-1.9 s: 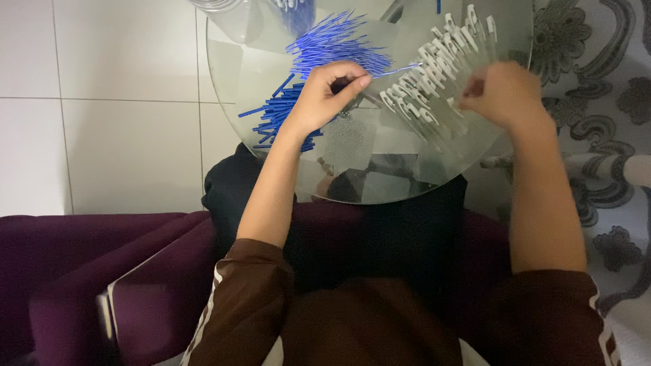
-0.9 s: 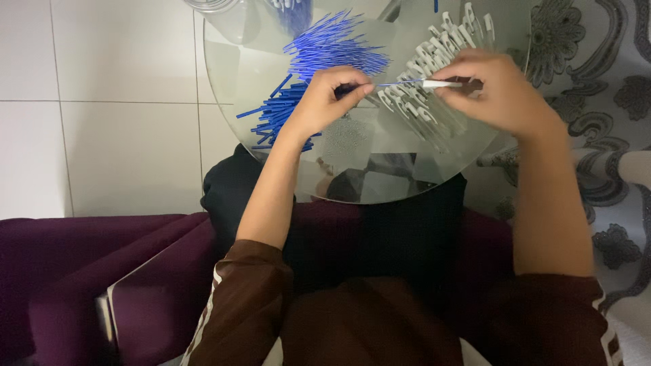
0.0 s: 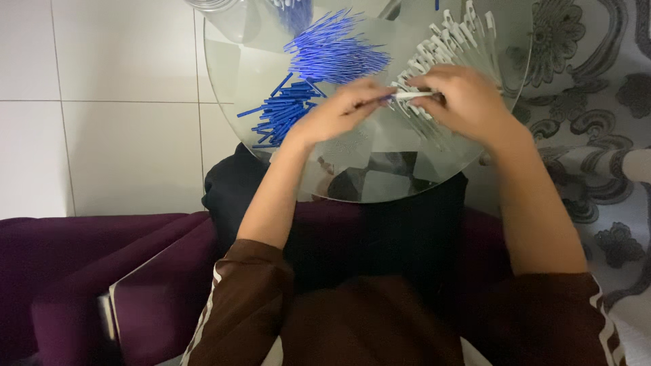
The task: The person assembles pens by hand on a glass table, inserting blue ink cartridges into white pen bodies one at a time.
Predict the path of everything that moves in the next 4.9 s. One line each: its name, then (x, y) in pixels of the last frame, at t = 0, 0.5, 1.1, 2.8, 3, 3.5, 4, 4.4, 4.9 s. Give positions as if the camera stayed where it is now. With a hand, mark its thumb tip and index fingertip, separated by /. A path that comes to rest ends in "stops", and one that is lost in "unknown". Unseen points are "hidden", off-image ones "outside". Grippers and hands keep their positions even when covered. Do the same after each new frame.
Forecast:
white pen body: (427, 95) (416, 100) (414, 101) hidden hidden hidden hidden hidden hidden
blue ink cartridge: hidden hidden hidden hidden hidden hidden hidden (325, 76) (363, 118)
left hand: (380, 105)/(400, 93) (388, 101)/(384, 104) (385, 105)/(379, 106) unknown
right hand: (414, 102)/(409, 86) (408, 104)/(402, 97) (411, 105)/(399, 96) (460, 67)/(452, 40) (440, 84)/(432, 66) (399, 116)/(393, 104) (412, 107)/(406, 99) (407, 106)/(408, 104) (373, 123)/(378, 114)

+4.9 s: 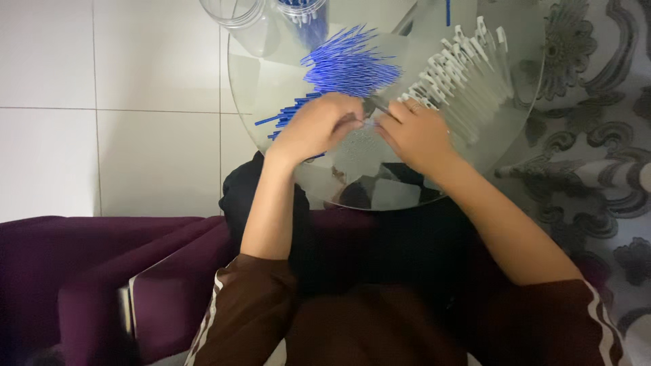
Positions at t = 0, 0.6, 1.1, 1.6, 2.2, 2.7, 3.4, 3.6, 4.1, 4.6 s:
blue ink cartridge: (368, 121) (400, 106) (400, 111) (397, 112) (398, 112) (395, 86) (383, 61) (392, 73) (395, 75) (399, 80)
left hand: (356, 122)/(360, 120) (390, 121)/(399, 97) (391, 120)/(387, 117) (391, 114)/(396, 115) (394, 116)/(402, 113) (373, 93)/(378, 92) (359, 80)/(370, 83) (367, 87)/(377, 93) (370, 88)/(376, 95) (373, 91)/(374, 99)
right hand: (378, 126)/(384, 118) (409, 102)/(414, 106) (409, 109)/(418, 115) (410, 111)/(419, 114) (409, 109)/(413, 109) (411, 100)/(395, 101) (390, 127)/(380, 125) (398, 130)/(381, 124) (399, 102)/(396, 101) (448, 59)/(445, 51)

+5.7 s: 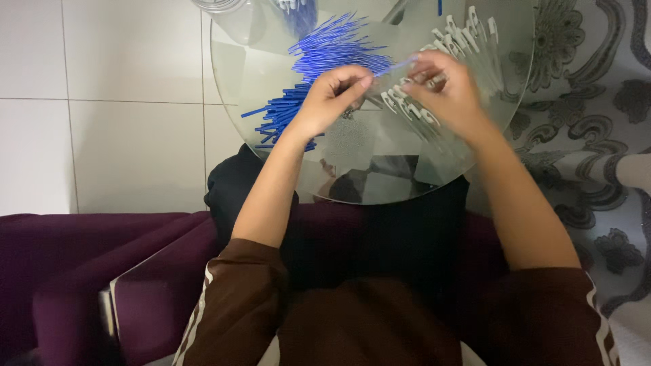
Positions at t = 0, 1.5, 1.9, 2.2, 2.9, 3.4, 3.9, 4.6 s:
blue ink cartridge: (393, 68) (400, 80) (400, 82) (393, 93) hidden hidden hidden hidden
dark blue plastic tube: hidden (351, 89) (351, 90) (377, 96) (373, 93) hidden hidden hidden
white pen body: hidden (459, 74) (458, 73) (437, 87) (412, 94) (405, 97) (406, 97) (400, 103)
left hand: (368, 80)/(374, 89) (374, 87)/(379, 95) (375, 88)/(382, 94) (382, 105)/(400, 80) (373, 98)/(386, 79) (373, 93)/(369, 109) (376, 91)/(375, 102) (373, 88)/(360, 124)
right hand: (402, 86)/(405, 64) (427, 84)/(434, 71) (427, 82)/(432, 68) (413, 96)/(409, 82) (410, 96)/(405, 77) (402, 101)/(393, 83) (400, 102)/(394, 83) (399, 108)/(393, 83)

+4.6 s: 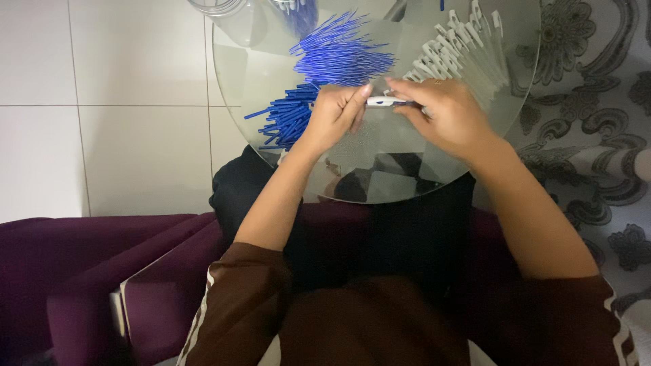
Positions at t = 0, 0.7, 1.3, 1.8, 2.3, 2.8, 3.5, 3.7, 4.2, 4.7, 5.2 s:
white pen body: (399, 103) (409, 99) (282, 37) hidden hidden hidden hidden hidden hidden hidden hidden
blue ink cartridge: hidden hidden hidden hidden hidden hidden (335, 69) (360, 76) (400, 89) (404, 93) (406, 94)
dark blue plastic tube: hidden hidden hidden hidden hidden hidden hidden (285, 83) (349, 108) (356, 106) (357, 109)
left hand: (371, 88)/(359, 124) (375, 98)/(372, 105) (246, 37)/(255, 29) outside (307, 57)/(299, 59) (306, 88)/(299, 83) (298, 88)/(291, 86) (293, 84)/(292, 79) (350, 110)/(358, 100) (354, 107)/(368, 100) (355, 112)/(369, 105)
right hand: (398, 107)/(391, 82) (408, 104)/(401, 72) (419, 82)/(428, 37) (430, 76)/(430, 52) (415, 101)/(425, 98) (357, 82)/(361, 77) (347, 69)/(350, 69) (375, 77)/(375, 74) (433, 77)/(428, 75) (436, 79)/(431, 83) (451, 78)/(438, 85)

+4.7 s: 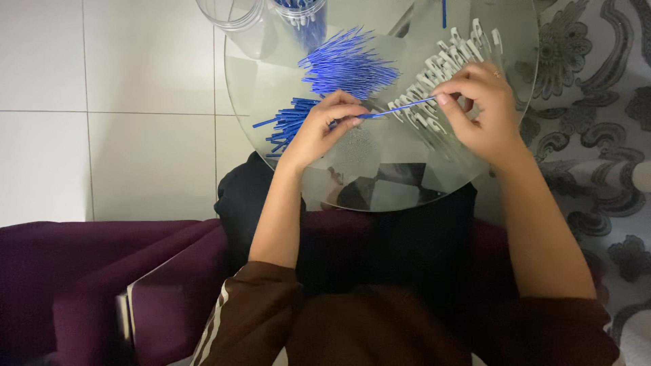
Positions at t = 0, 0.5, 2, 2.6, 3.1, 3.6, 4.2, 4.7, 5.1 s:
blue ink cartridge: (407, 106) (408, 106) (373, 109) (376, 108) (377, 109) (374, 112) (377, 104) (378, 105) (384, 112)
dark blue plastic tube: (360, 117) (361, 120) (345, 120) hidden hidden hidden (342, 118) (344, 118) (348, 121)
white pen body: hidden hidden hidden hidden hidden hidden hidden (465, 71) (431, 106)
left hand: (357, 118)/(372, 111) (359, 122)/(372, 117) (357, 116)/(355, 124) (363, 115)/(363, 122) (365, 115)/(366, 120) (366, 116)/(370, 117) (363, 112)/(370, 116) (364, 115)/(370, 116) (371, 119)/(377, 118)
right hand: (437, 93)/(432, 96) (452, 92)/(439, 98) (380, 138)/(377, 130) (398, 97)/(396, 96) (400, 96)/(400, 95) (381, 111)/(383, 107) (449, 84)/(465, 74) (449, 80)/(460, 72) (415, 114)/(420, 100)

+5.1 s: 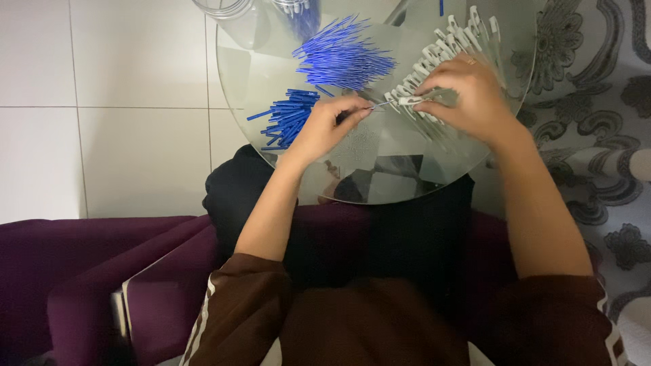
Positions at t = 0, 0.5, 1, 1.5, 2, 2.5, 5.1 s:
dark blue plastic tube: (346, 115) (349, 117) (357, 121) (360, 117) (362, 113) (365, 108) hidden
white pen body: (429, 99) (428, 101) (410, 116) (374, 128) (376, 115) (403, 110) hidden
left hand: (369, 113)/(375, 111) (371, 117)/(376, 116) (376, 120)/(385, 112) (366, 116)/(379, 84) (368, 109)/(382, 90) (368, 113)/(375, 108) unknown
right hand: (414, 107)/(418, 93) (415, 108)/(415, 97) (396, 121)/(397, 113) (366, 144)/(367, 140) (370, 128)/(379, 129) (394, 111)/(386, 105) (491, 50)/(482, 35)

